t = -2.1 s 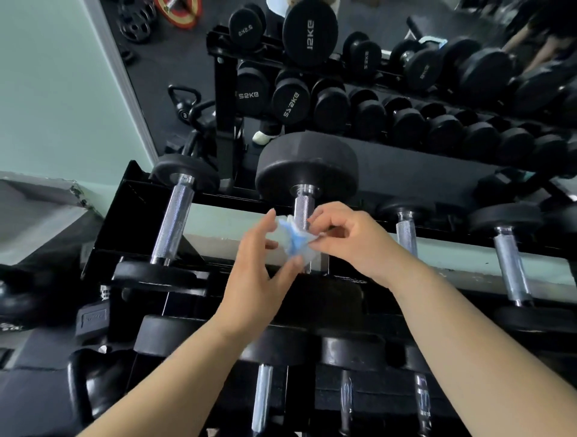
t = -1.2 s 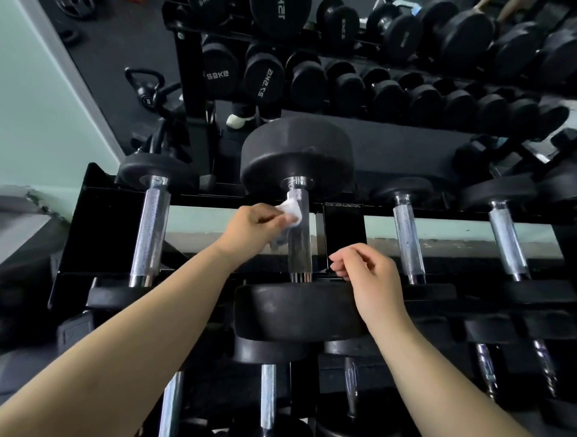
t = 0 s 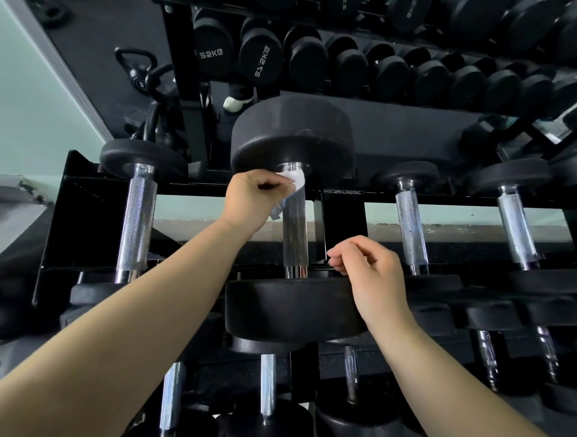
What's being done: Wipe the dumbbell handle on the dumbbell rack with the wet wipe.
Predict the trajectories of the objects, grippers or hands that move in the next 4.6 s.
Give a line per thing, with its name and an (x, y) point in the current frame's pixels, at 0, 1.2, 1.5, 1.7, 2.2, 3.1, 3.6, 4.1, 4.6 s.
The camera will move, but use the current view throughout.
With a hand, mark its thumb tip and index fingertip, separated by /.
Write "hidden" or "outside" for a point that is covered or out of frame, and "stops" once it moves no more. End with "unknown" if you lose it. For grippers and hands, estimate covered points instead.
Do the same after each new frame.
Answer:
crumpled white and blue wet wipe: (289, 187) (282, 191) (271, 241) (269, 200) (277, 206) (265, 238) (306, 236) (464, 306) (473, 209)
left hand: (289, 186)/(295, 181) (283, 190)/(286, 190) (275, 235)/(270, 240) (270, 185)/(278, 192) (284, 211)/(292, 204) (257, 248)/(272, 243) (292, 227)/(309, 234) (450, 284)/(471, 283) (433, 277)/(430, 273)
right hand: (338, 247)/(325, 259) (336, 247)/(323, 257) (336, 244)/(323, 258) (336, 248)/(323, 260) (335, 245)/(323, 258) (340, 245)/(326, 256) (341, 236)/(335, 230) (463, 290)/(479, 295) (474, 210)/(476, 210)

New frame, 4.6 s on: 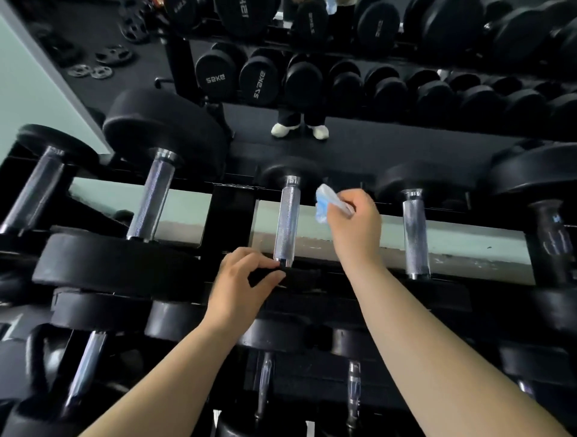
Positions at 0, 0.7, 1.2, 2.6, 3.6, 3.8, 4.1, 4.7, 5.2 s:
crumpled white and blue wet wipe: (329, 202) (317, 195) (299, 210) (300, 239) (282, 241) (286, 211) (280, 235) (288, 195) (295, 220)
left hand: (279, 269)/(277, 265) (293, 272)/(281, 264) (290, 269)/(281, 259) (281, 276)/(274, 268) (277, 274)/(271, 264) (278, 274)/(272, 264) (277, 275)/(272, 263) (277, 274)/(274, 263) (266, 237)/(264, 206)
right hand: (334, 204)/(328, 202) (318, 199)/(313, 198) (299, 207)/(298, 209) (300, 240)/(301, 243) (286, 235)/(288, 245) (287, 207)/(297, 219) (286, 233)/(290, 242) (299, 199)/(286, 197) (292, 215)/(292, 213)

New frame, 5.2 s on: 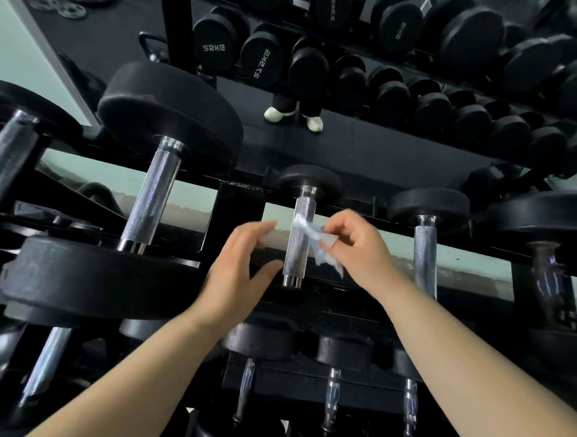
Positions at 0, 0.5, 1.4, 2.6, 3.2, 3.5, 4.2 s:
crumpled white and blue wet wipe: (318, 241) (264, 219) (295, 231) (293, 234) (283, 211) (280, 246) (282, 226)
left hand: (287, 257)/(290, 226) (267, 198)/(260, 201) (299, 225)/(304, 225) (298, 236)/(296, 236) (279, 214)/(286, 203) (275, 252)/(290, 241) (281, 232)/(284, 219)
right hand: (313, 234)/(317, 234) (318, 261)/(308, 267) (325, 269)/(306, 283) (320, 272)/(305, 289) (321, 276)/(304, 289) stops

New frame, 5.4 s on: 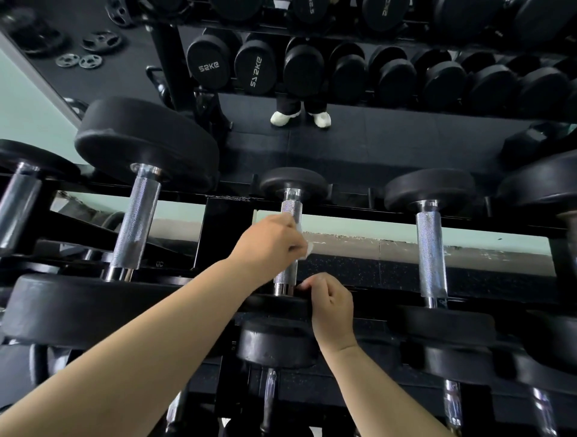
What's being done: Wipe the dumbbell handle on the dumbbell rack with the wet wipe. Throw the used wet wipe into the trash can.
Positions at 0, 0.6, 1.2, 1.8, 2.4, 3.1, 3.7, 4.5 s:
crumpled white and blue wet wipe: (307, 249) (293, 273) (274, 258) (273, 293) outside outside hidden hidden
left hand: (307, 242)/(303, 245) (294, 275)/(297, 272) (269, 256)/(279, 253) (259, 289)/(266, 286) outside outside unknown
right hand: (309, 280)/(298, 296) (312, 282)/(297, 295) (311, 281)/(297, 294) (331, 302)/(323, 308) outside outside unknown

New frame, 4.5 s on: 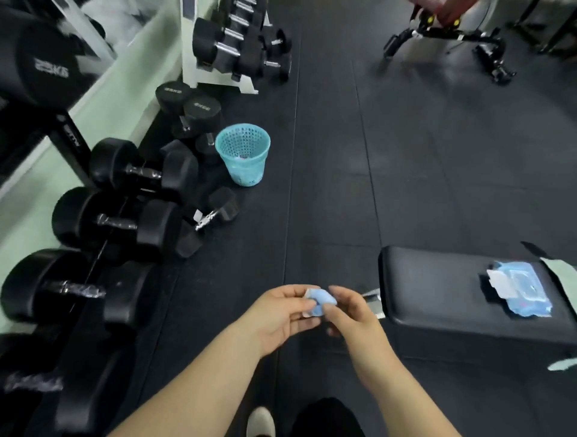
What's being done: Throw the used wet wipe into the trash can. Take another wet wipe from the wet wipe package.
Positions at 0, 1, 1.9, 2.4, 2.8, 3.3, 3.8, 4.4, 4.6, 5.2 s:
crumpled white and blue wet wipe: (318, 301) (247, 96) hidden hidden hidden hidden hidden hidden hidden hidden
left hand: (313, 305)/(324, 294) (215, 87)/(217, 80) (203, 100)/(200, 90) (409, 139)/(408, 130) (454, 171)/(454, 171) (510, 238)/(512, 247) (508, 261)/(504, 275) (509, 266)/(527, 282) (511, 266)/(526, 282) (514, 265)/(523, 280)
right hand: (321, 305)/(322, 288) (247, 99)/(249, 94) (196, 86)/(198, 79) (351, 139)/(359, 131) (426, 187)/(433, 180) (500, 262)/(500, 265) (523, 281)/(523, 291) (509, 279)/(509, 287) (517, 284)/(512, 295) (517, 286)/(510, 294)

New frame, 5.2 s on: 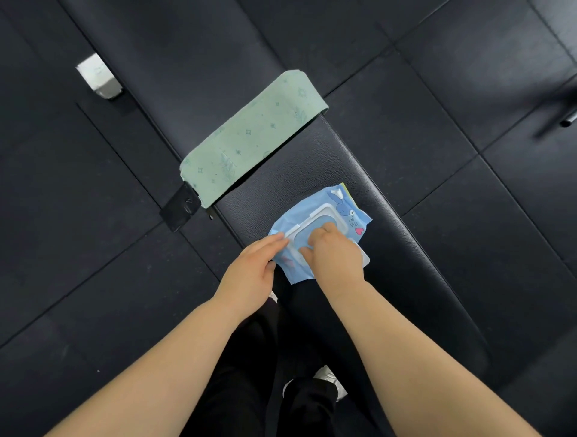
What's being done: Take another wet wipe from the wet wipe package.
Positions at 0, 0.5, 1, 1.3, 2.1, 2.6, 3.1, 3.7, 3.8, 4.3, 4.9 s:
fresh white wet wipe: hidden hidden hidden hidden hidden hidden (320, 235) (324, 234) (324, 234) (323, 235) (297, 206)
left hand: (267, 258)/(285, 232) (267, 257)/(285, 232) (277, 284)/(294, 245) (271, 281)/(294, 250) (314, 240)/(310, 240) (310, 253)/(311, 238) (305, 230)/(306, 232) (322, 225)/(318, 225) (323, 224)/(315, 224) (333, 238)/(322, 226) (273, 197)/(275, 204)
right hand: (304, 238)/(314, 235) (312, 242)/(312, 229) (316, 243)/(317, 245) (335, 235)/(336, 236) (352, 222)/(356, 225) (350, 222)/(355, 225) (353, 222)/(356, 226) (353, 221)/(358, 226) (353, 221)/(357, 226) (351, 221)/(357, 226) (337, 236)/(338, 238)

